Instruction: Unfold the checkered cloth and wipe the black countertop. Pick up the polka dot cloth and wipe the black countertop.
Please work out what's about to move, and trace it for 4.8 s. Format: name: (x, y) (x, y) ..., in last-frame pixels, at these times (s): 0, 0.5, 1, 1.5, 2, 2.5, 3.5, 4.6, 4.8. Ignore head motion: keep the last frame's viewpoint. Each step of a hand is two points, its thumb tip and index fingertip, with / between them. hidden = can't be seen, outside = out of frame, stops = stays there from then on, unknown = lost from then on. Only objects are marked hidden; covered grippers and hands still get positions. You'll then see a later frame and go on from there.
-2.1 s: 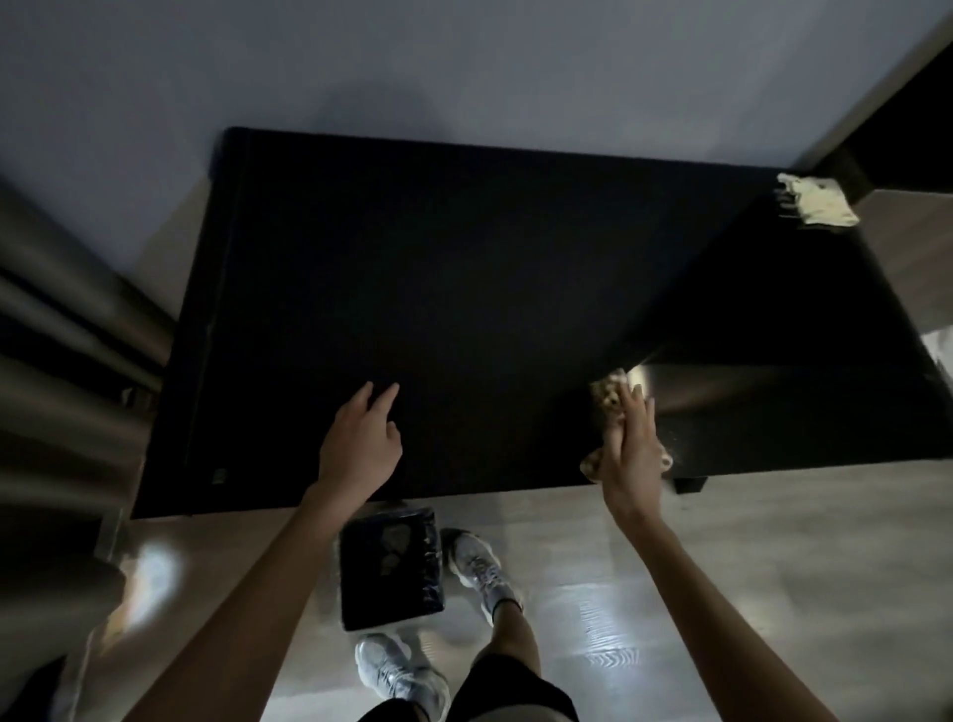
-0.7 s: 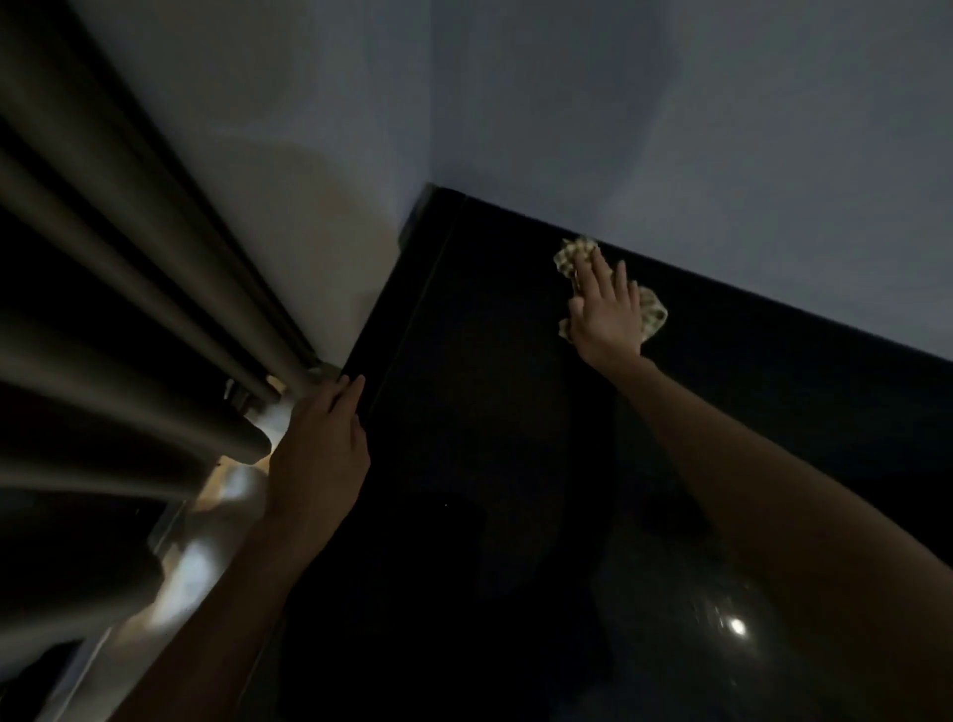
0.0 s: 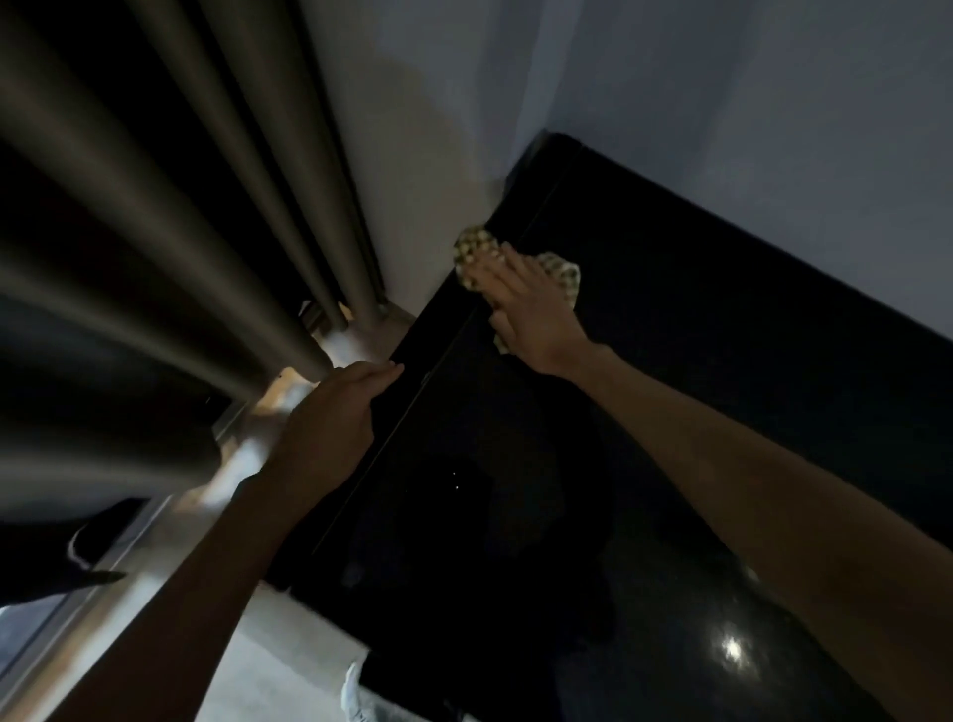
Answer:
checkered cloth: (514, 278) (368, 576) outside (494, 656) (360, 605) outside outside outside outside
left hand: (362, 398)/(395, 357) (231, 586)/(275, 538) (279, 615)/(271, 541) (257, 634)/(285, 544) (234, 614)/(287, 537) (212, 654)/(290, 586) outside outside outside
right hand: (494, 317)/(477, 278) (336, 654)/(321, 585) outside outside/(459, 633) (373, 650)/(318, 600) outside outside outside outside

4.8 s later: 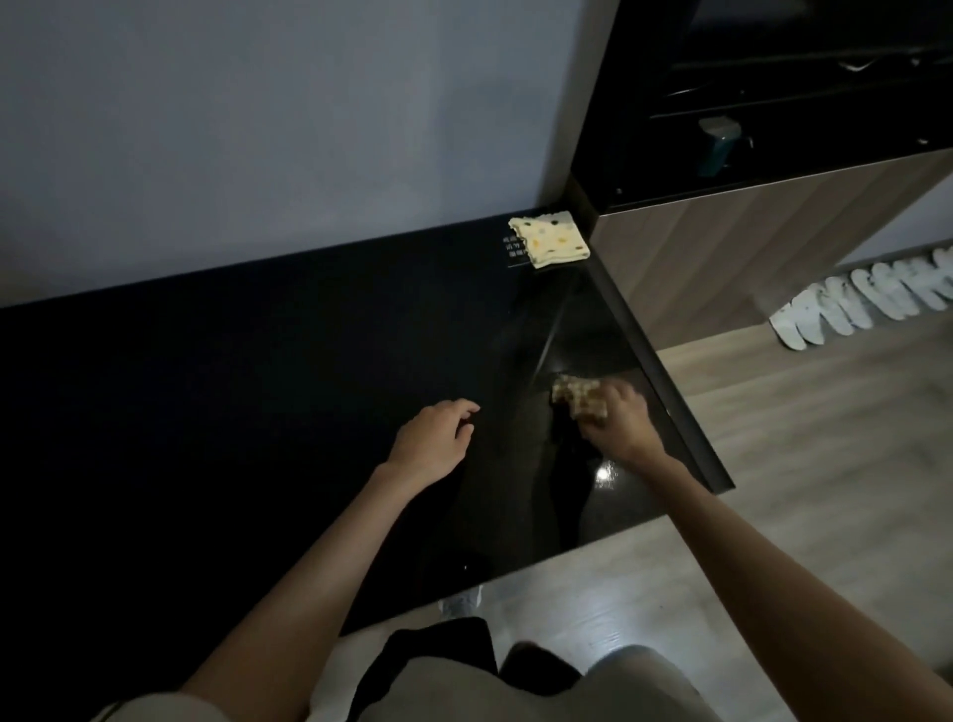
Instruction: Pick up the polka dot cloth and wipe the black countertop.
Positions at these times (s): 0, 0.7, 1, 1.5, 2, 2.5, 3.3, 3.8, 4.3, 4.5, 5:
checkered cloth: (581, 397) (594, 405) (594, 405) (604, 414) (537, 269) (483, 234) (527, 225) (517, 227) stops
yellow polka dot cloth: (549, 240) (549, 240) (547, 241) (612, 268) (625, 229) (557, 240) (575, 273) (595, 315) (679, 464) (636, 473) (537, 310)
left hand: (472, 424)/(479, 402) (493, 357)/(488, 335) (496, 354)/(486, 331) (612, 436)/(604, 393) (531, 273)/(527, 258) (476, 236)/(471, 221) (537, 231)/(521, 214) (516, 341)/(512, 319) (555, 445)/(551, 412) (531, 458)/(525, 424) (462, 373)/(451, 343)
right hand: (587, 427)/(595, 393) (552, 261)/(548, 245) (553, 252)/(548, 251) (634, 255)/(632, 254) (643, 223)/(632, 219) (530, 244)/(548, 220) (569, 289)/(555, 262) (590, 333)/(574, 306) (668, 495)/(655, 454) (628, 503)/(607, 462) (524, 327)/(510, 298)

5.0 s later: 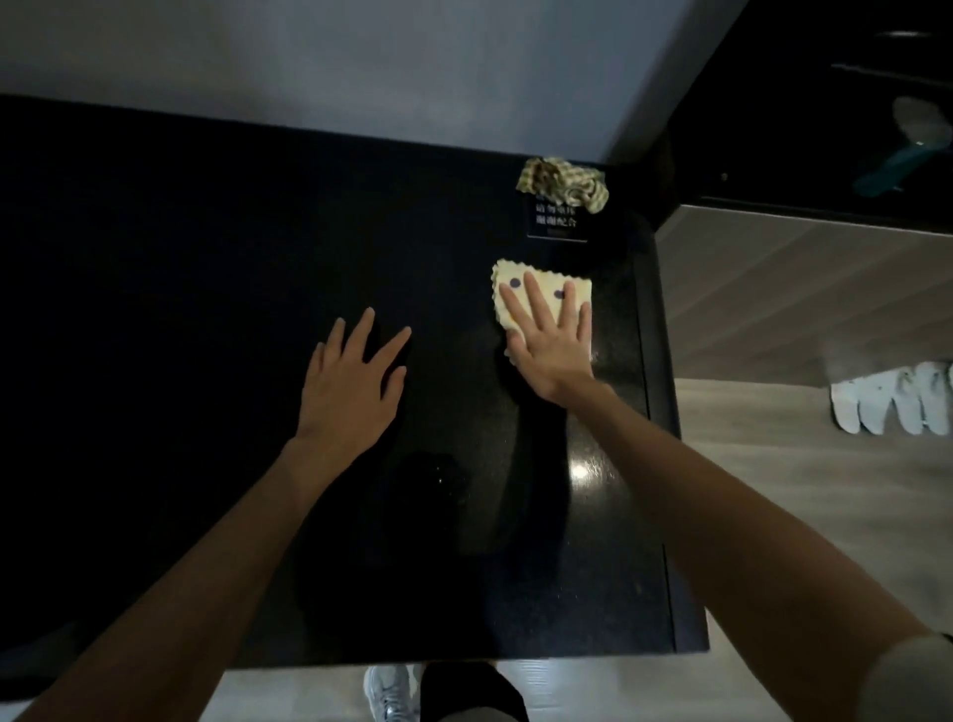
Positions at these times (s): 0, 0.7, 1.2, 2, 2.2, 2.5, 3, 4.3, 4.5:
yellow polka dot cloth: (543, 310) (524, 414) (470, 177) (403, 521) (395, 590) (611, 557) (372, 371) (223, 476) (172, 570)
left hand: (403, 368)/(404, 322) (373, 360)/(393, 311) (353, 367)/(391, 314) (270, 532)/(292, 468) (269, 567)/(294, 507) (266, 567)/(300, 513) (167, 451)/(180, 392) (86, 413)/(117, 359) (50, 496)/(82, 439)
right hand: (515, 328)/(512, 282) (504, 441)/(492, 395) (442, 192)/(449, 155) (390, 558)/(364, 513) (383, 637)/(357, 590) (574, 556)/(591, 505) (348, 392)/(341, 348) (214, 513)/(184, 469) (155, 614)/(132, 560)

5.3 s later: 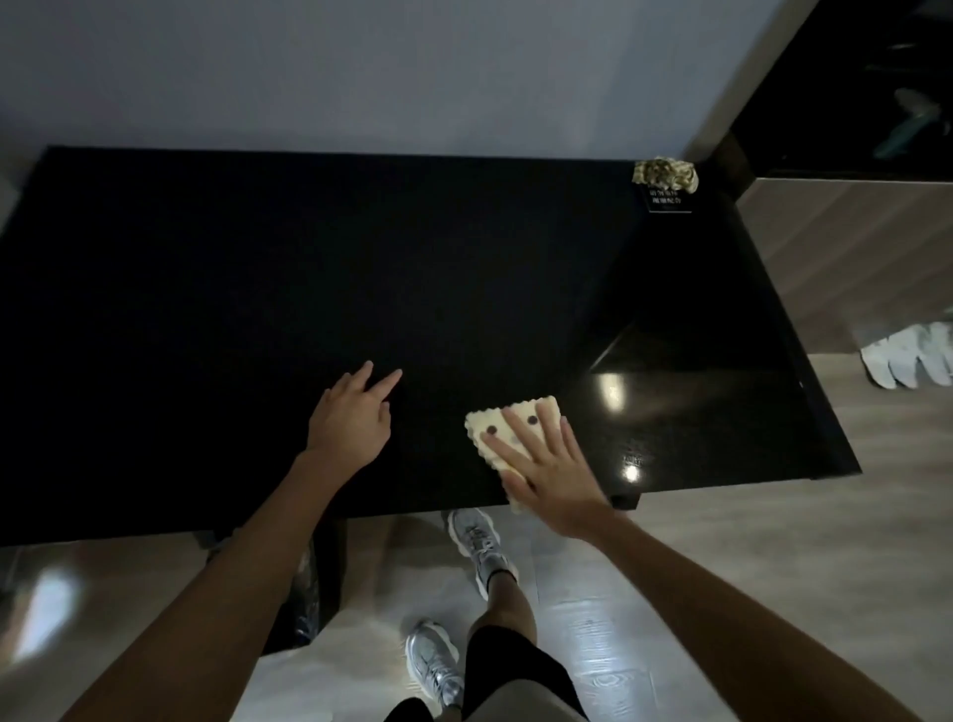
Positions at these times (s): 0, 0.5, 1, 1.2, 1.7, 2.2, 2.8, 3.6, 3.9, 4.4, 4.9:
yellow polka dot cloth: (520, 444) (580, 292) (521, 184) (466, 173) (503, 176) (406, 231) (371, 444) (428, 389) (484, 275) (399, 166) (319, 218)
left hand: (387, 401)/(398, 364) (400, 300)/(402, 274) (384, 255)/(388, 230) (371, 253)/(389, 222) (358, 245)/(370, 217) (318, 274)/(323, 244) (277, 402)/(294, 357) (257, 353)/(273, 322) (268, 288)/(271, 257) (256, 239)/(266, 217) (209, 261)/(212, 224)
right hand: (505, 468)/(490, 428) (552, 291)/(564, 264) (496, 186)/(501, 164) (444, 180)/(441, 154) (483, 179)/(484, 157) (396, 248)/(375, 228) (361, 473)/(338, 438) (410, 408)/(406, 369) (458, 279)/(467, 251) (375, 169)/(372, 146) (308, 237)/(288, 215)

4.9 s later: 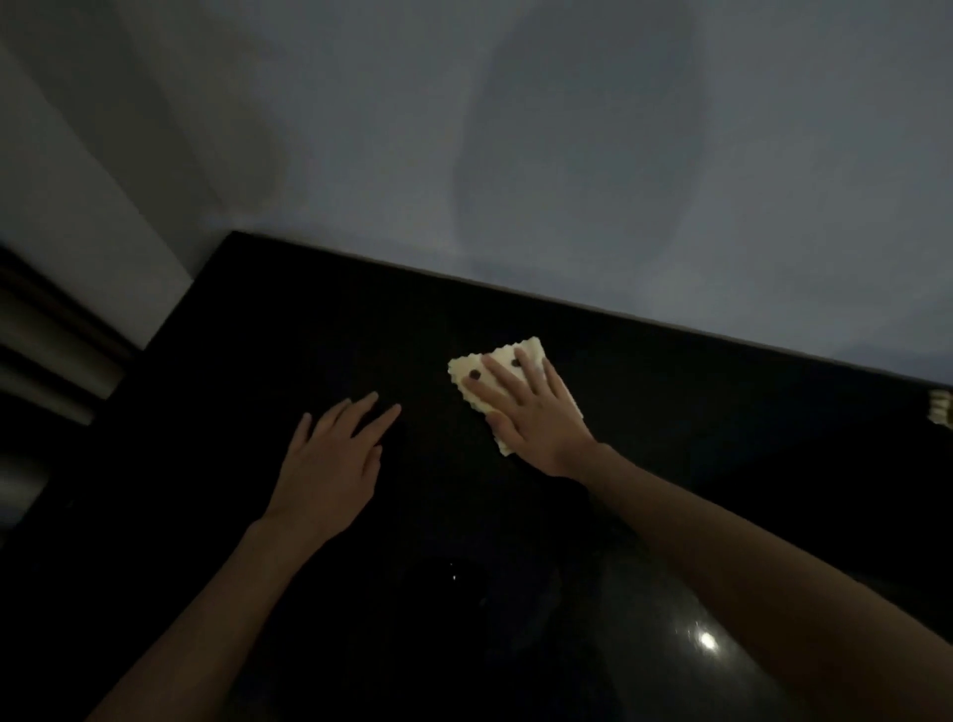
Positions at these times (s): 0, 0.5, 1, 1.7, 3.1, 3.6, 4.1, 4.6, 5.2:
yellow polka dot cloth: (512, 390) outside outside (558, 479) outside outside (427, 378) (329, 277) (336, 271)
left hand: (380, 443)/(394, 392) (202, 675)/(230, 601) (178, 718)/(216, 636) (284, 488)/(304, 439) (83, 636)/(133, 573) (54, 658)/(110, 588) (175, 450)/(195, 410) (145, 419)/(176, 381) (100, 425)/(134, 389)
right hand: (493, 413)/(475, 376) outside/(303, 716) outside (522, 489)/(530, 441) outside/(149, 701) outside/(345, 673) (395, 384)/(404, 344) (300, 289)/(300, 265) (311, 280)/(314, 248)

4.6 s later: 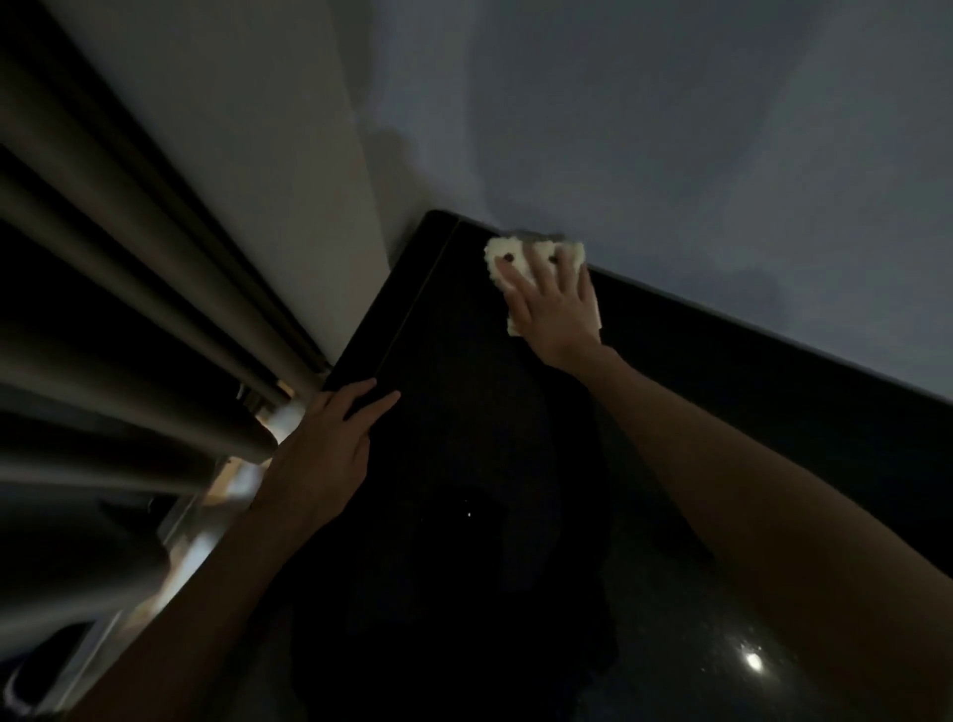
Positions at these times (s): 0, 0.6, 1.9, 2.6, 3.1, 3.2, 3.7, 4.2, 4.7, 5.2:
yellow polka dot cloth: (542, 283) (550, 276) outside outside (497, 354) (485, 371) (397, 682) (519, 549) outside outside
left hand: (364, 426)/(393, 387) (320, 425)/(347, 387) outside/(109, 689) (202, 656)/(247, 574) (260, 574)/(298, 508) (267, 583)/(297, 515) (272, 614)/(293, 523) (270, 636)/(287, 539) outside/(204, 700) outside
right hand: (512, 294)/(507, 262) (522, 283)/(526, 245) outside outside (463, 367)/(465, 323) (447, 389)/(445, 344) outside/(350, 705) (484, 566)/(477, 508) outside outside

